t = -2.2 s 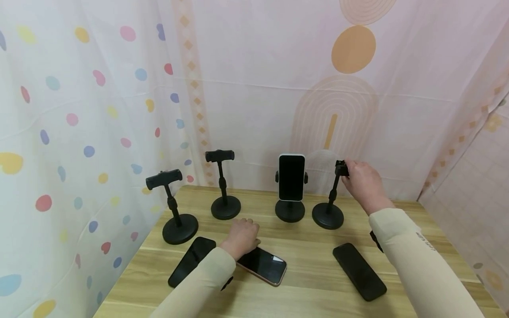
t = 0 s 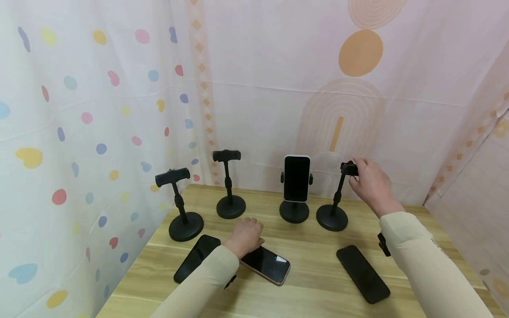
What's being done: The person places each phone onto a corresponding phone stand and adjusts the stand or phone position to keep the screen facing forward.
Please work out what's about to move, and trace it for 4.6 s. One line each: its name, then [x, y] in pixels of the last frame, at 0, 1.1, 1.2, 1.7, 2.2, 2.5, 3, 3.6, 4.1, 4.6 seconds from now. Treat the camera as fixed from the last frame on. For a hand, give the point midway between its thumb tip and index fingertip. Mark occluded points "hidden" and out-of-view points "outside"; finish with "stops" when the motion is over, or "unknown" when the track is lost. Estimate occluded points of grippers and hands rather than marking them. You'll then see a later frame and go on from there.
right hand: [340, 167] [346, 169] [345, 169] [344, 168] [348, 172] [347, 181] [344, 195] [341, 209] [337, 223] [339, 234]

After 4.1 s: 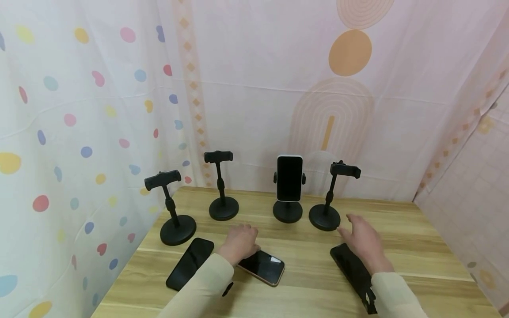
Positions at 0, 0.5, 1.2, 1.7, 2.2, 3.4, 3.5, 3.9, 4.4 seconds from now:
right hand: [331, 222] [332, 232] [333, 248] [337, 255] [341, 265] [343, 277] stops

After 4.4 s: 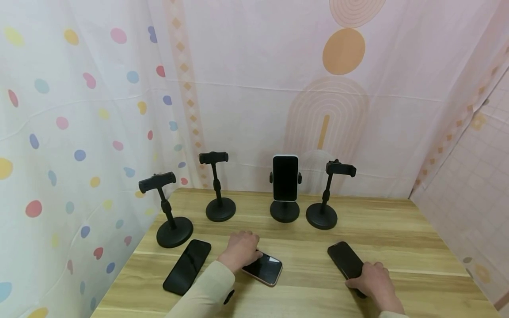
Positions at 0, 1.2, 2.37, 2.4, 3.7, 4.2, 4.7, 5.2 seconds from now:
black smartphone: [352, 268] [351, 267] [352, 267] [352, 267] [349, 248] [348, 240] [348, 236] [348, 230]
left hand: [247, 249] [250, 250] [252, 249] [252, 249] [257, 248] [258, 248] stops
right hand: [342, 277] [342, 277] [343, 277] [343, 277] [339, 259] [337, 250] [336, 245] [336, 239]

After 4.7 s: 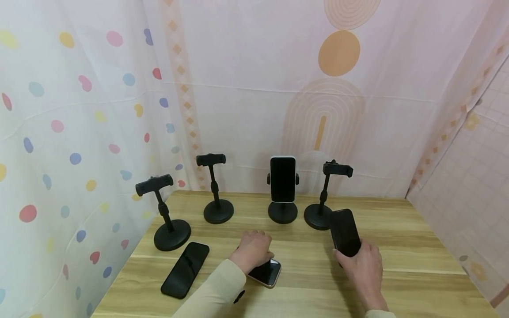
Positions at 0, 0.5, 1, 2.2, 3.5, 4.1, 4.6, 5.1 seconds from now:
black smartphone: [346, 236] [346, 230] [344, 222] [340, 210] [336, 194] [336, 187] [337, 183] [337, 178]
left hand: [258, 249] [260, 249] [262, 245] [264, 242] [275, 224] [282, 213] [290, 202] [298, 191]
right hand: [334, 245] [334, 240] [332, 233] [327, 220] [322, 205] [321, 198] [321, 193] [321, 189]

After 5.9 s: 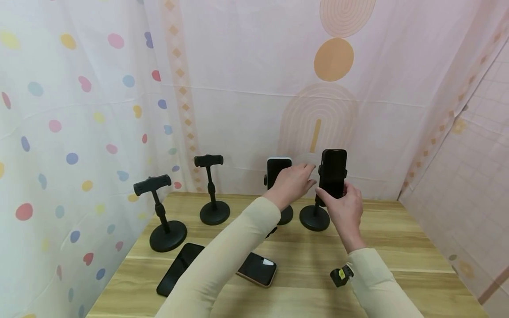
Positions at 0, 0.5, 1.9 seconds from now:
left hand: [302, 175] [308, 171] [312, 173]

